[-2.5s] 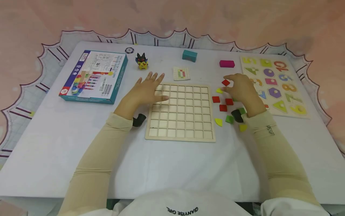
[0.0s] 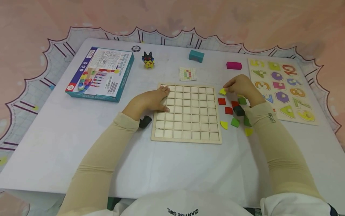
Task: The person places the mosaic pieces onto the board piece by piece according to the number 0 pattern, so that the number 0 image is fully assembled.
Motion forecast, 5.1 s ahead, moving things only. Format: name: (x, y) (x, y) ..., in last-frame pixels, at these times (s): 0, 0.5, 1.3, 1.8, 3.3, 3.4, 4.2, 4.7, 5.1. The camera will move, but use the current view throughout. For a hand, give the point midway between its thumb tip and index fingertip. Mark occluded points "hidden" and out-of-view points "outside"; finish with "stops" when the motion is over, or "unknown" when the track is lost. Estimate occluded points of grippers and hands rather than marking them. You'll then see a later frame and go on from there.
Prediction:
yellow quarter-circle mosaic piece: (223, 91) (206, 89) (180, 94) stops
right hand: (220, 89) (204, 86) (176, 91) (175, 93) (203, 90) (208, 90) (218, 101) stops

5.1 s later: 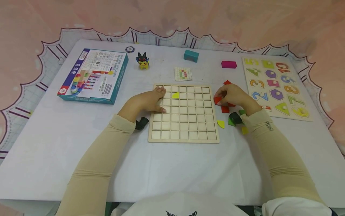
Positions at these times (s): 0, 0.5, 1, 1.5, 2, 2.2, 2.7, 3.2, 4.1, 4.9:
red square mosaic piece: (218, 100) (218, 100) (208, 97) (190, 96) (184, 95) stops
right hand: (213, 101) (214, 98) (203, 95) (186, 94) (179, 93) (179, 93) (179, 94) (188, 94) (222, 95) (230, 91)

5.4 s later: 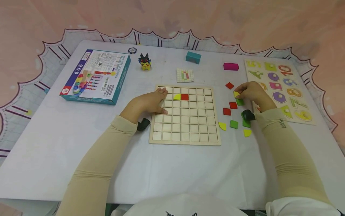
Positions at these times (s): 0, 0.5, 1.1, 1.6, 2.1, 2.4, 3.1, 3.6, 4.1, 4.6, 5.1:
yellow quarter-circle mosaic piece: (237, 94) (236, 94) (227, 90) (209, 91) (197, 96) (194, 96) stops
right hand: (231, 94) (232, 94) (224, 88) (206, 89) (193, 94) (190, 95) (188, 96) (199, 95) (219, 99) (229, 104) (227, 106)

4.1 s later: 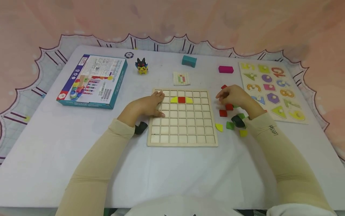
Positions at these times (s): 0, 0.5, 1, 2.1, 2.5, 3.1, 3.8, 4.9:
red square mosaic piece: (229, 107) (229, 107) (229, 107) (226, 106) (215, 103) (191, 105) (190, 107) (190, 107)
right hand: (215, 101) (224, 106) (223, 107) (223, 104) (211, 101) (187, 103) (185, 105) (200, 94)

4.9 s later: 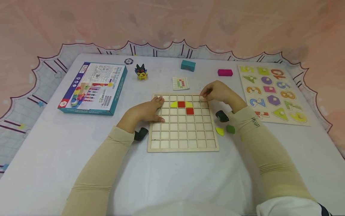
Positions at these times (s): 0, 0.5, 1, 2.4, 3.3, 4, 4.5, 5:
red square mosaic piece: (225, 91) (225, 91) (225, 91) (227, 94) (206, 104) (192, 118) stops
right hand: (199, 98) (212, 91) (218, 90) (222, 93) (202, 102) (187, 117) stops

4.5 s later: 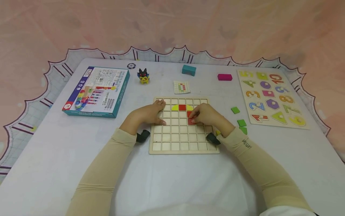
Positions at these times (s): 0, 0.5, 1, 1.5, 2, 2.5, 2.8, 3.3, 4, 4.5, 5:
red square mosaic piece: (221, 120) (221, 120) (221, 120) (221, 120) (221, 119) (222, 120) (222, 120) (218, 121) (194, 129) stops
right hand: (187, 120) (187, 121) (199, 114) (216, 116) (216, 119) (217, 120) (218, 120) (215, 118) (191, 126) stops

